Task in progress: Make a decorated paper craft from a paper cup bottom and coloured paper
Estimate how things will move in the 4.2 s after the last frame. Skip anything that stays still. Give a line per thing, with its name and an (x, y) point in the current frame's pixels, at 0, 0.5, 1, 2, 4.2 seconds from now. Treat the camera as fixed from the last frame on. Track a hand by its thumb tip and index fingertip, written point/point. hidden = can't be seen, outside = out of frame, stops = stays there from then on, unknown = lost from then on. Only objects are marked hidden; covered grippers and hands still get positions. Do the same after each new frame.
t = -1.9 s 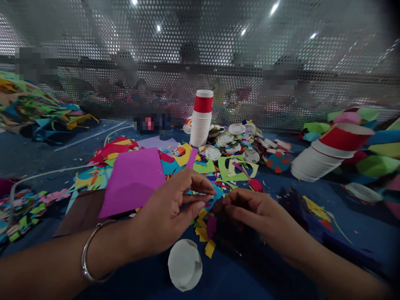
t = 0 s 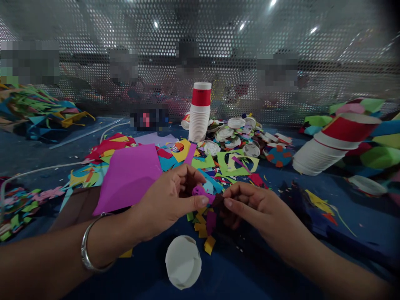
small brown paper piece: (218, 201) hidden hidden hidden (224, 217)
left hand: (212, 199)/(205, 183) (216, 207)/(210, 188) (214, 208)/(211, 189) (215, 209)/(209, 191) (212, 213)/(214, 215)
right hand: (222, 198)/(224, 205) (219, 205)/(219, 211) (219, 206)/(219, 212) (217, 208)/(220, 219) (281, 231)/(269, 226)

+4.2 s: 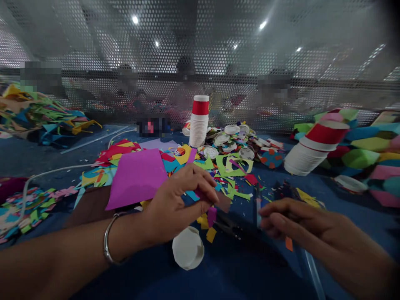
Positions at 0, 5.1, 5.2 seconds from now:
small brown paper piece: (223, 203) (214, 206) (216, 205)
left hand: (213, 200)/(215, 202) (219, 209)/(216, 206) (219, 203)/(213, 202)

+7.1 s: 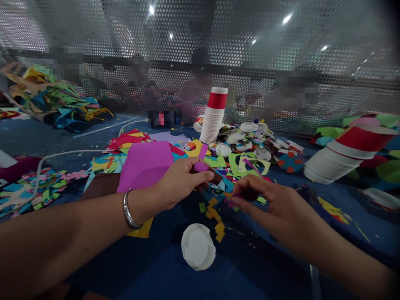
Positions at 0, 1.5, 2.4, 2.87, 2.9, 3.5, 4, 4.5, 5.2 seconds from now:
small brown paper piece: (216, 178) (225, 192) (227, 196) (225, 195) (225, 196) (224, 190) (219, 187) (212, 207) (202, 239)
rounded purple paper piece: (201, 167) (216, 182) (218, 185) (218, 184) (218, 184) (214, 180) (207, 180) (202, 183) (185, 246)
pointed purple paper piece: (232, 203) (236, 209) (237, 213) (237, 215) (237, 215) (238, 210) (232, 200) (230, 197) (218, 238)
left hand: (218, 175)/(211, 177) (238, 204)/(224, 191) (239, 208)/(226, 195) (235, 206)/(225, 194) (235, 206)/(225, 194) (237, 202)/(222, 187) (233, 196)/(221, 183) (229, 195)/(220, 187) (213, 165)/(209, 169)
right hand: (232, 199)/(235, 204) (229, 209)/(230, 194) (226, 216)/(232, 212) (227, 215)/(233, 213) (227, 215)/(233, 212) (227, 207)/(232, 208) (230, 202)/(231, 196) (231, 198)/(231, 190) (222, 229)/(217, 232)

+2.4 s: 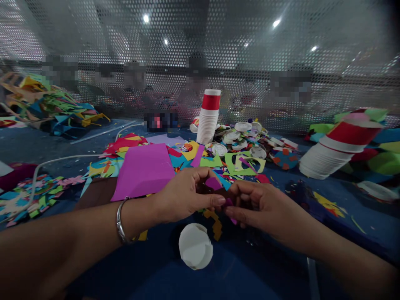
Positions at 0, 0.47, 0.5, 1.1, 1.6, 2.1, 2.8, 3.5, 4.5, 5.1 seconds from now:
small brown paper piece: (222, 193) (220, 193) (220, 193) (219, 188) (214, 185) (208, 205) (198, 238) (192, 244) (192, 241) (197, 213)
rounded purple paper piece: (213, 183) (213, 182) (213, 182) (209, 178) (202, 179) (197, 182) (182, 245) (176, 254) hidden hidden
pointed purple paper piece: (231, 209) (231, 210) (231, 211) (231, 205) (225, 196) (224, 193) (215, 234) (207, 237) (202, 235) (213, 214)
white paper cup bottom: (196, 246) (196, 246) (196, 246) (196, 246) (196, 246) (196, 246) (196, 246) (196, 246) (200, 247) (202, 222)
left hand: (233, 204)/(221, 193) (230, 203)/(220, 192) (230, 203)/(220, 192) (231, 199)/(217, 185) (227, 193)/(216, 182) (224, 192)/(215, 185) (208, 164)/(204, 168) (218, 181)/(214, 179) (202, 284)/(230, 204) (208, 237)/(228, 171)
right hand: (222, 214)/(228, 209) (223, 213)/(229, 210) (223, 213)/(229, 210) (222, 205)/(228, 206) (225, 199)/(226, 194) (226, 195)/(226, 188) (217, 226)/(214, 230) (213, 230)/(208, 236) (217, 230)/(213, 236) (232, 217)/(218, 217)

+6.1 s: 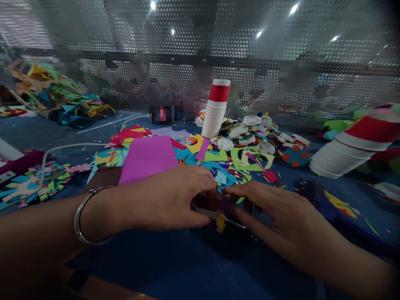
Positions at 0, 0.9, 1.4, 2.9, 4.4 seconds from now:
small brown paper piece: (201, 202) (208, 199) (209, 203) (190, 214) (190, 214)
pointed purple paper piece: (216, 204) (223, 203) (221, 206) (207, 222) (207, 222)
white paper cup bottom: (207, 208) (211, 205) (215, 208) (197, 216) (197, 217)
large purple paper sheet: (149, 160) (149, 160) (149, 160) (149, 160) (142, 168)
left hand: (212, 219)/(214, 208) (211, 216)/(226, 200) (213, 221)/(234, 202) (196, 223)/(207, 206) (179, 172)/(182, 145)
right hand: (237, 208)/(224, 197) (228, 205)/(237, 218) (224, 208)/(234, 220) (242, 185)/(251, 195) (244, 181)/(246, 182)

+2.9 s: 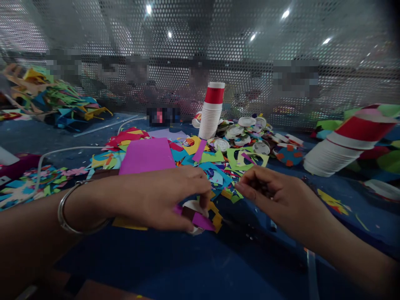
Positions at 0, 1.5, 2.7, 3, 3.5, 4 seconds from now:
large purple paper sheet: (147, 158) (140, 171) (125, 160) (133, 158) (136, 151) hidden
left hand: (193, 223)/(204, 206) (176, 173)/(179, 147) (147, 171)/(158, 160) (154, 182)/(166, 160) (142, 172)/(163, 157) (129, 133)/(144, 132)
right hand: (237, 184)/(246, 194) (239, 181)/(241, 182) (238, 182)/(241, 186) (238, 185)/(240, 190) stops

